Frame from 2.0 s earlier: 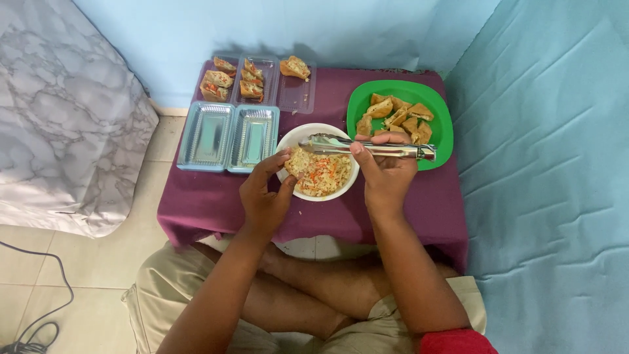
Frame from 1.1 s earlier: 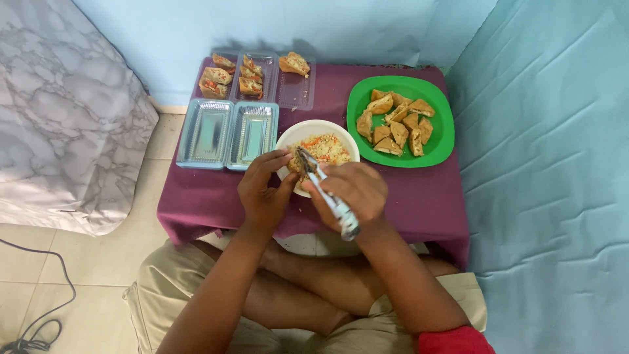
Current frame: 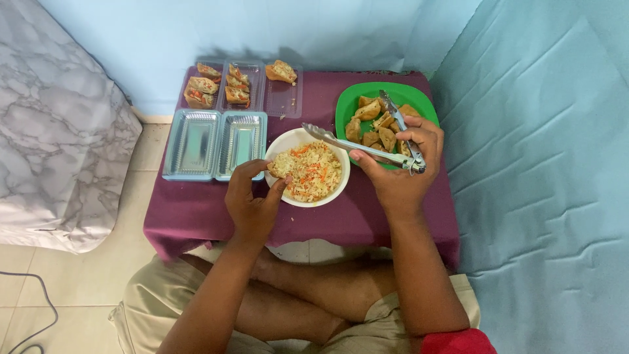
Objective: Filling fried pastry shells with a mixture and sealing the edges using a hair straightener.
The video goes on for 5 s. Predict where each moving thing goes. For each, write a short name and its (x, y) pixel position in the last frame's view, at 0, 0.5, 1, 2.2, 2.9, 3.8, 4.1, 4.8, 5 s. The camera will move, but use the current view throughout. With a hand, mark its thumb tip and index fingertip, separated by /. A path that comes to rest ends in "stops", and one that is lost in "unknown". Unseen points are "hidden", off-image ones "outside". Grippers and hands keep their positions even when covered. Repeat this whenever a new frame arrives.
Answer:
metal tongs: (385, 145) (373, 129) (381, 131) (374, 143) stops
stuffed fried pastry shell: (281, 165) (282, 164) (284, 164) (280, 174) (283, 177) (281, 177) (283, 174) (299, 176) (297, 177)
left hand: (288, 177)/(269, 164) (287, 176)/(268, 162) (288, 174)/(269, 159) (286, 188)/(263, 172) (288, 191)/(265, 174) (283, 188)/(268, 174) (287, 184)/(271, 176) (301, 191)/(287, 176) (294, 188)/(285, 173)
right hand: (351, 148)/(402, 139) (356, 139)/(374, 148) (362, 149)/(374, 144) (290, 196)/(305, 163) (291, 199)/(302, 171) (296, 192)/(308, 157) (290, 205)/(307, 156) (285, 194)/(304, 158) (284, 196)/(304, 161)

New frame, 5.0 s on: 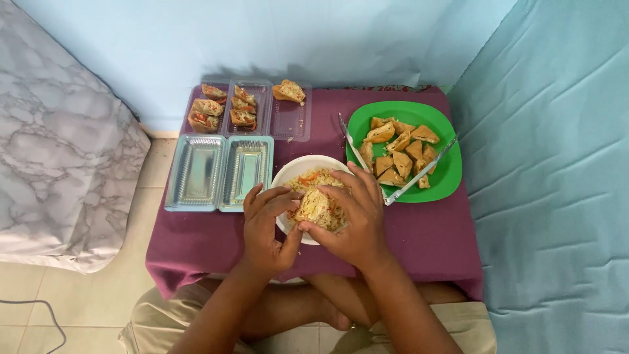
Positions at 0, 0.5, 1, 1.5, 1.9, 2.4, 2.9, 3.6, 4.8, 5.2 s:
right hand: (298, 224)/(319, 188) (300, 230)/(313, 187) (307, 225)/(321, 180) (305, 222)/(321, 180) (310, 220)/(322, 180) (310, 220)/(320, 182) (317, 219)/(322, 184) (321, 209)/(327, 185) (311, 217)/(318, 192) (300, 228)/(303, 202)

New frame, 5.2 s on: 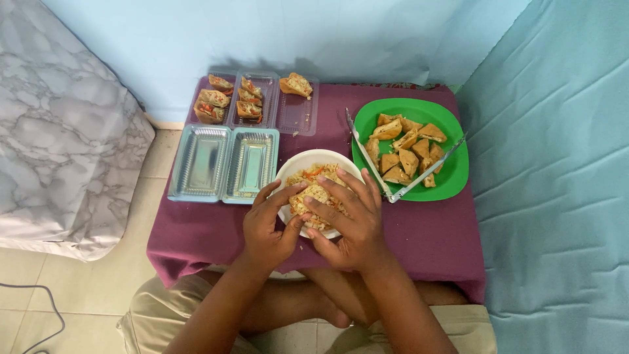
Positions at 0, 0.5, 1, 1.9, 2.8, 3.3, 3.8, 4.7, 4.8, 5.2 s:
stuffed fried pastry shell: (309, 200) (305, 202) (314, 204) (311, 204) (304, 102) (297, 81) (301, 81) (300, 94) stops
left hand: (309, 213)/(299, 190) (309, 212)/(297, 184) (310, 219)/(301, 190) (292, 229)/(279, 190) (254, 94)/(264, 88) (276, 72)/(279, 63) (275, 89)/(278, 69) (312, 252)/(302, 214) (311, 255)/(303, 219) (319, 244)/(316, 210)
right hand: (305, 222)/(309, 195) (314, 222)/(315, 194) (324, 220)/(335, 176) (314, 229)/(317, 169) (295, 120)/(295, 94) (298, 96)/(299, 73) (301, 86)/(303, 66) (324, 213)/(320, 201) (324, 216)/(325, 204) (316, 237)/(325, 195)

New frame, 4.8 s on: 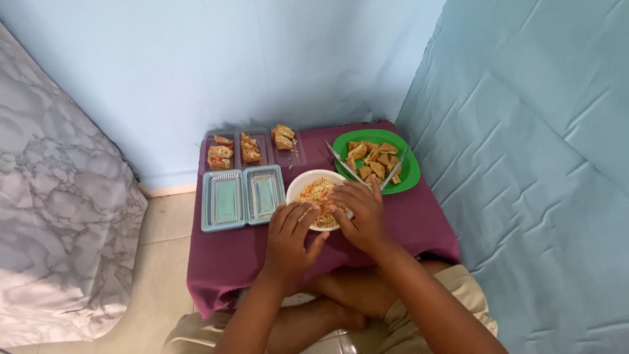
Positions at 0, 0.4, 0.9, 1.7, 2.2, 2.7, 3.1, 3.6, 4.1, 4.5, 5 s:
left hand: (329, 229)/(318, 206) (330, 227)/(323, 203) (320, 220)/(311, 196) (314, 231)/(309, 190) (320, 224)/(311, 188) (322, 221)/(308, 186) (319, 217)/(307, 187) (325, 223)/(305, 191) stops
right hand: (330, 204)/(329, 197) (328, 221)/(327, 192) (322, 225)/(331, 185) (327, 229)/(333, 182) (327, 225)/(327, 187) (335, 209)/(331, 183) (341, 202)/(333, 189) (351, 198)/(342, 192) (349, 196)/(345, 193) (341, 199)/(341, 192) (336, 205)/(337, 191)

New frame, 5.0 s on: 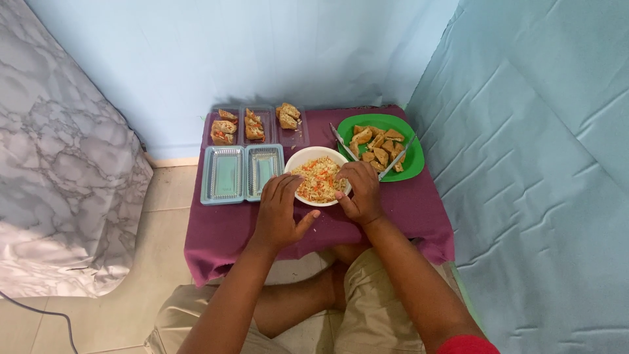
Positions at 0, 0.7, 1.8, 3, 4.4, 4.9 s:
left hand: (320, 212)/(303, 179) (320, 211)/(305, 179) (319, 212)/(308, 185) (318, 210)/(296, 166) (310, 202)/(297, 171) (312, 204)/(297, 173)
right hand: (334, 192)/(336, 179) (332, 194)/(336, 180) (328, 191)/(331, 170) (324, 206)/(326, 159) (363, 186)/(363, 168) (365, 172)/(365, 169)

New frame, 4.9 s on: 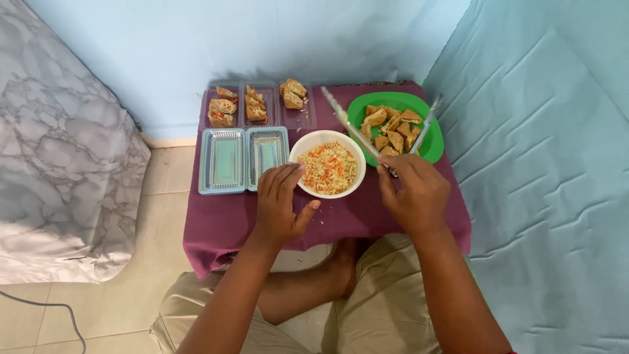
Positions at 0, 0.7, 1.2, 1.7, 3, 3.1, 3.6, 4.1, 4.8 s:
metal tongs: (385, 138) (334, 140) (351, 120) (376, 120) (380, 145) (376, 149) (359, 159) (365, 157) (350, 154)
left hand: (321, 201)/(305, 166) (304, 144)/(310, 143) (326, 129)/(331, 118) (319, 187)/(304, 155) (298, 175)/(297, 154) stops
right hand: (383, 166)/(383, 162) (358, 172)/(347, 162) (334, 172)/(328, 153) (433, 110)/(400, 114) (355, 182)/(365, 132) (353, 186)/(362, 138) (337, 172)/(352, 157) (342, 177)/(365, 146) (332, 173)/(351, 141)

